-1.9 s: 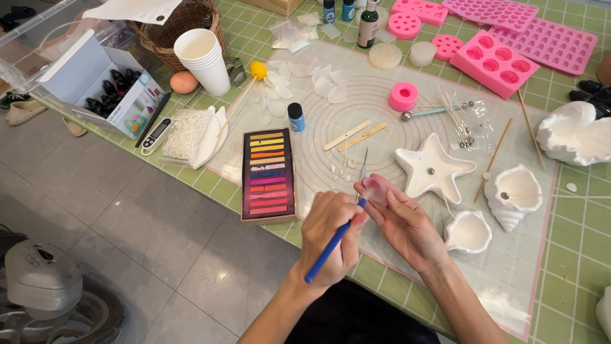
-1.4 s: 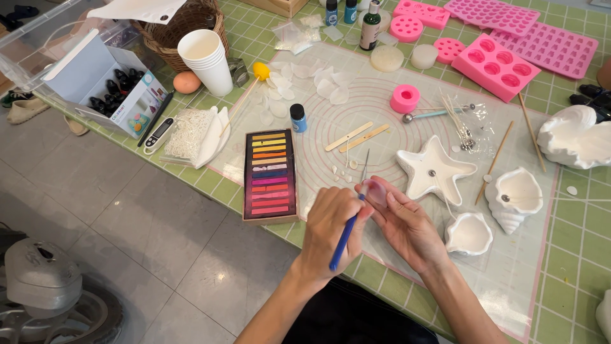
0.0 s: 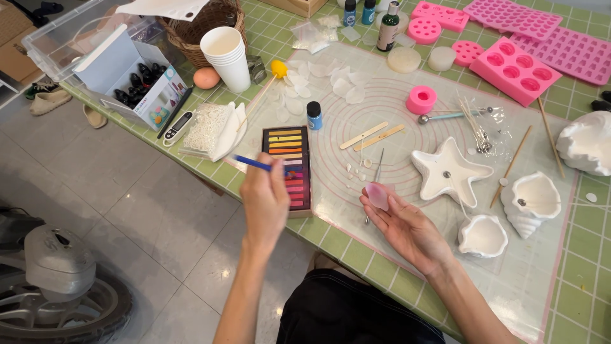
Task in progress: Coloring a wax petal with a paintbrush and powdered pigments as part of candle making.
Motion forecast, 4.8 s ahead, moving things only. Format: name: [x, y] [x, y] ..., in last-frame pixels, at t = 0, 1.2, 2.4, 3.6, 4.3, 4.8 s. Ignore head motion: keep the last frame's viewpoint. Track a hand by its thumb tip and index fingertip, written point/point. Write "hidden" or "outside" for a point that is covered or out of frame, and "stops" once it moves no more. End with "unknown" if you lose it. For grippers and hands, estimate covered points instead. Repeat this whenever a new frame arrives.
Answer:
blue paintbrush: [271, 168] [222, 162] [299, 164] [354, 204] [353, 199] [343, 195]
left hand: [277, 161]/[280, 167] [235, 153]/[241, 162] [313, 159]/[319, 163] [372, 198]/[365, 194] [374, 193]/[366, 192] [361, 185]/[355, 187]

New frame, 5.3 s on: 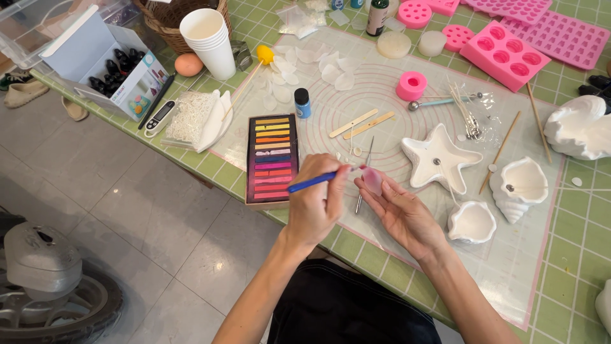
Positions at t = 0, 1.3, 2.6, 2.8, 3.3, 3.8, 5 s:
blue paintbrush: [327, 177] [297, 139] [328, 187] [340, 192] [345, 184] [208, 144] [275, 130]
left hand: [346, 167]/[342, 173] [285, 122]/[296, 138] [354, 185]/[350, 183] [363, 192]/[357, 193] [368, 184]/[363, 187] [229, 139]/[231, 141] [283, 137]/[283, 132]

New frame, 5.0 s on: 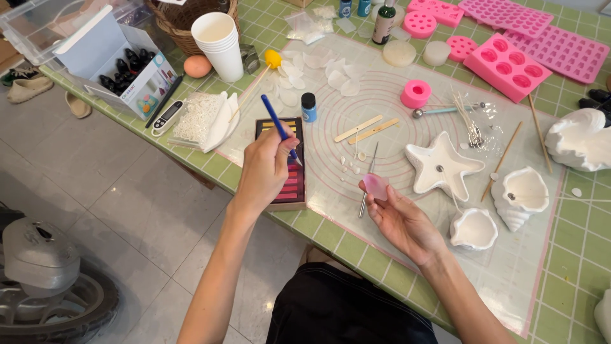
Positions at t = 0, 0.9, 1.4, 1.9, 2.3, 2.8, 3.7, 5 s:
blue paintbrush: [283, 133] [270, 136] [282, 175] [322, 168] [328, 153] [325, 148] [325, 150] [341, 150]
pink-tinted wax petal: [375, 187] [409, 165] [388, 173] [389, 175] stops
left hand: [289, 140]/[290, 135] [278, 141]/[276, 139] [307, 169]/[309, 171] [344, 163]/[349, 169] [341, 148]/[348, 158] [336, 143]/[346, 156] [340, 146]/[348, 157] [356, 146]/[358, 154]
right hand: [392, 186]/[368, 180] [424, 172]/[406, 149] [402, 183]/[384, 164] [399, 185]/[384, 164] stops

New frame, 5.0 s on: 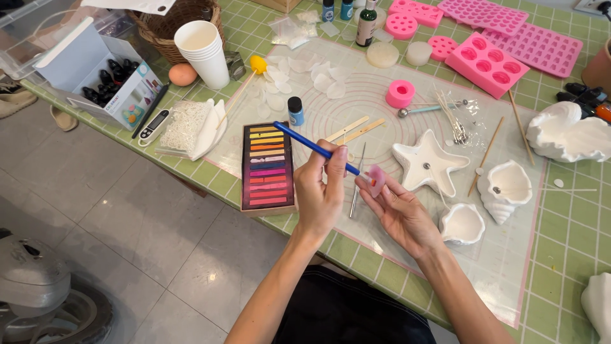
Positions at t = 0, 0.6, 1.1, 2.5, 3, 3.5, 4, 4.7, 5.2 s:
blue paintbrush: [327, 154] [335, 176] [313, 168] [329, 170] [333, 173] [324, 160] [344, 160] [345, 163] [293, 151]
left hand: [341, 149]/[344, 157] [353, 165]/[352, 173] [336, 156]/[336, 163] [347, 158]/[344, 167] [347, 161]/[346, 169] [348, 151]/[346, 162] [362, 150]/[358, 162] [366, 155]/[363, 166] [316, 143]/[323, 153]

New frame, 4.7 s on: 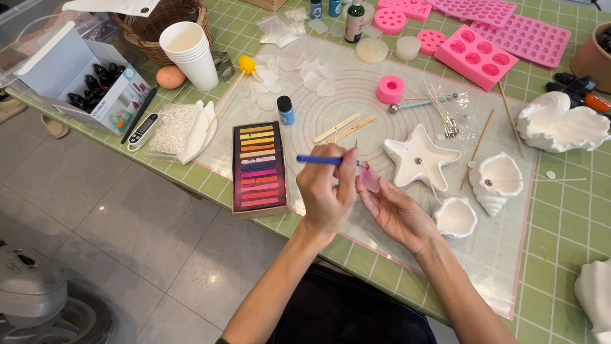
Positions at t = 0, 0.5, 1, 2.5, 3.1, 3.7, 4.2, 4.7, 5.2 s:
blue paintbrush: [334, 161] [280, 151] [293, 147] [339, 95] [353, 104] [311, 97] [353, 167] [342, 154] [350, 170]
pink-tinted wax petal: [369, 179] [370, 176] [369, 177] [366, 179] [366, 178] [387, 166] [408, 172] [397, 182] [386, 174]
pale pink wax petal: hidden hidden [357, 185] [357, 185] [357, 185] [357, 185] [359, 179] [361, 172] [367, 176]
left hand: [355, 151]/[352, 162] [303, 142]/[311, 152] [314, 143]/[318, 151] [360, 100]/[361, 105] [367, 99]/[367, 114] [326, 95]/[328, 107] [362, 172]/[355, 163] [356, 161]/[353, 158] [361, 165]/[357, 164]
right hand: [384, 179]/[364, 171] [378, 186]/[366, 168] [376, 192]/[378, 161] [375, 194]/[408, 147] [373, 192]/[409, 146] [399, 179]/[391, 154] [425, 165]/[400, 155] [417, 177]/[386, 171] [404, 170]/[376, 162]

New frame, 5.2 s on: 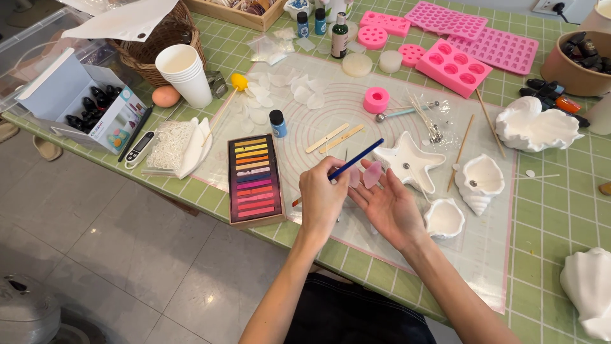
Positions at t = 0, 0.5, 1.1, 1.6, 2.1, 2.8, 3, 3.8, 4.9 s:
blue paintbrush: [338, 172] [334, 171] [331, 165] [269, 148] [201, 170] [240, 158] [207, 156] [248, 139] [310, 178]
pink-tinted wax petal: [372, 175] [375, 176] [352, 193] hidden hidden hidden hidden hidden hidden
pale pink wax petal: [353, 176] [353, 177] [352, 179] [347, 183] stops
left hand: [348, 167]/[344, 166] [344, 166]/[339, 166] [345, 171]/[339, 171] [284, 144]/[298, 149] [215, 161]/[221, 166] [250, 159]/[249, 158] [221, 158]/[225, 159] [259, 138]/[263, 144] [333, 171]/[329, 178]
right hand: [389, 170]/[363, 164] [378, 171]/[367, 167] [365, 190]/[363, 177] [363, 174]/[338, 176] [361, 176]/[341, 172] [357, 179]/[339, 175] stops

